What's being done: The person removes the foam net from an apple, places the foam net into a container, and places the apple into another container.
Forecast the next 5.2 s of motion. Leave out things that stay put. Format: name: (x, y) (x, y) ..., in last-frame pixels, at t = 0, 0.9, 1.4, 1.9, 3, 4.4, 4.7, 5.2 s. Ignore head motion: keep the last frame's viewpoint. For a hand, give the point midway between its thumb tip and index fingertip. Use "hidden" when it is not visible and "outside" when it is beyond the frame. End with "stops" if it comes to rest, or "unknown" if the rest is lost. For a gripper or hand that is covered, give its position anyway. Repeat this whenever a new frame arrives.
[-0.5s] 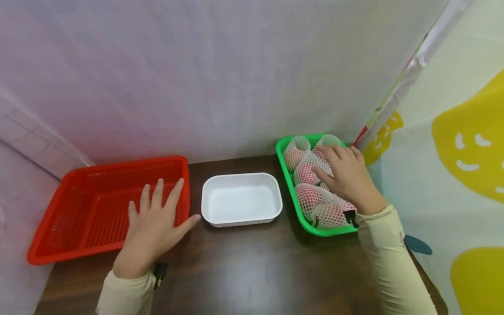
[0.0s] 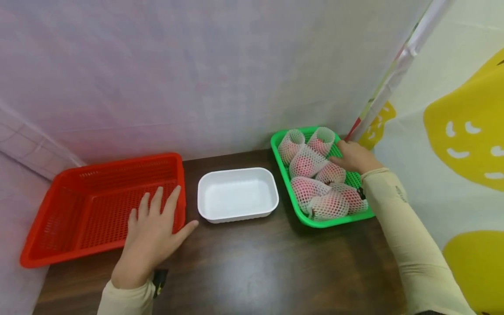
red apple: (331, 175) (323, 174) (334, 154) (304, 182) (243, 264) (212, 260) (215, 263) (216, 265)
white foam net: (331, 173) (323, 173) (331, 154) (297, 181) (240, 264) (247, 229) (246, 200) (238, 198)
left hand: (187, 203) (188, 212) (182, 211) (190, 216) (226, 260) (212, 258) (214, 260) (215, 263)
right hand: (330, 153) (322, 167) (332, 155) (300, 180) (242, 262) (260, 220) (254, 189) (245, 187)

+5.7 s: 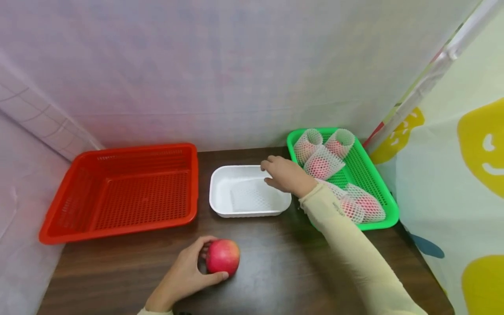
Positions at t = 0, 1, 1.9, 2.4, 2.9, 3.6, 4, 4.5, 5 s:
red apple: (223, 257) (173, 205) (119, 181) (121, 185) (117, 188) stops
left hand: (222, 255) (172, 206) (115, 183) (118, 179) (156, 198) (198, 243) (199, 245) (202, 249) (204, 247)
right hand: (261, 176) (281, 217) (285, 228) (282, 229) (279, 229) (279, 228) (302, 189) (309, 169) (313, 165)

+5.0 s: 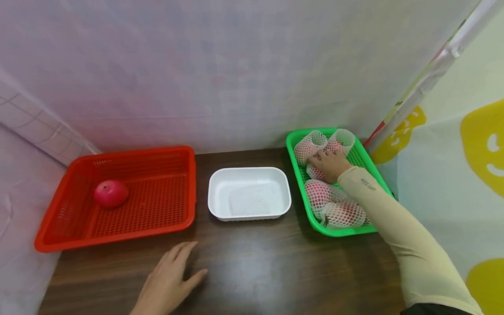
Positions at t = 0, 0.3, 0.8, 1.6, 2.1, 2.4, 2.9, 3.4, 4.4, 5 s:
red apple: (317, 169) (320, 165) (317, 169) (264, 251) (259, 251) (253, 253) (249, 254) (246, 252) (217, 254) (215, 265)
white foam net: (317, 169) (318, 165) (315, 169) (262, 251) (256, 251) (252, 253) (248, 254) (247, 252) (247, 250) (240, 178)
right hand: (313, 166) (313, 166) (312, 169) (261, 248) (254, 248) (249, 250) (246, 252) (244, 250) (256, 241) (251, 175)

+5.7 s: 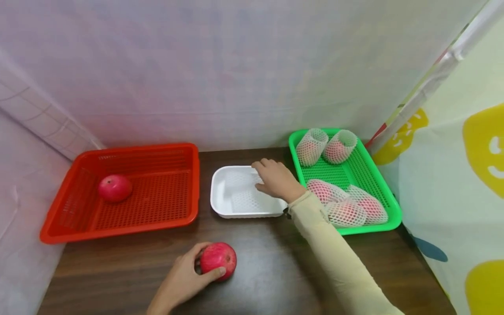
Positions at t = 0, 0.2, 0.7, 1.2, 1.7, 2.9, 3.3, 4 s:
red apple: (218, 261) (219, 260) (215, 251) (152, 169) (147, 177) (163, 185) stops
left hand: (219, 255) (220, 254) (214, 244) (152, 172) (148, 180) (195, 243) (197, 247) (202, 255)
right hand: (252, 176) (261, 184) (274, 221) (272, 228) (272, 229) (268, 230) (285, 216) (313, 185)

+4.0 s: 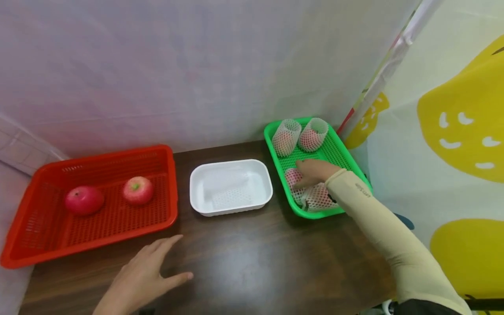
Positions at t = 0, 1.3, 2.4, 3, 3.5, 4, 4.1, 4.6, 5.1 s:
streaked red apple: (298, 179) (289, 163) (239, 245) (232, 248) (222, 253) (211, 252) (206, 250) (205, 253) (205, 257)
white foam net: (297, 181) (287, 165) (237, 245) (231, 249) (224, 254) (229, 253) (234, 249) (255, 168) (250, 175)
left hand: (187, 256) (189, 261) (191, 260) (216, 248) (220, 250) (213, 249) (210, 250) (206, 252) (206, 255)
right hand: (292, 175) (281, 163) (233, 243) (226, 246) (221, 249) (234, 240) (239, 236) (263, 161) (249, 188)

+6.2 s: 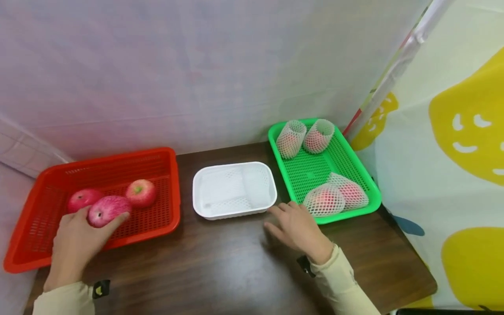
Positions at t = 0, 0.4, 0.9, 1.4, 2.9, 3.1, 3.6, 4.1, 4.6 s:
streaked red apple: (109, 212) (111, 216) (116, 222) stops
apple wrapped in white foam net: (350, 192) (350, 192) (350, 192) (350, 192) (343, 189) (339, 189) (345, 178) (320, 178) (270, 222)
left hand: (108, 213) (108, 217) (110, 217) (120, 228) (178, 252) (180, 254) (181, 255) (181, 256) (183, 260)
right hand: (264, 217) (264, 222) (265, 222) (266, 220) (338, 192) (338, 193) (347, 181) (324, 179) (274, 219)

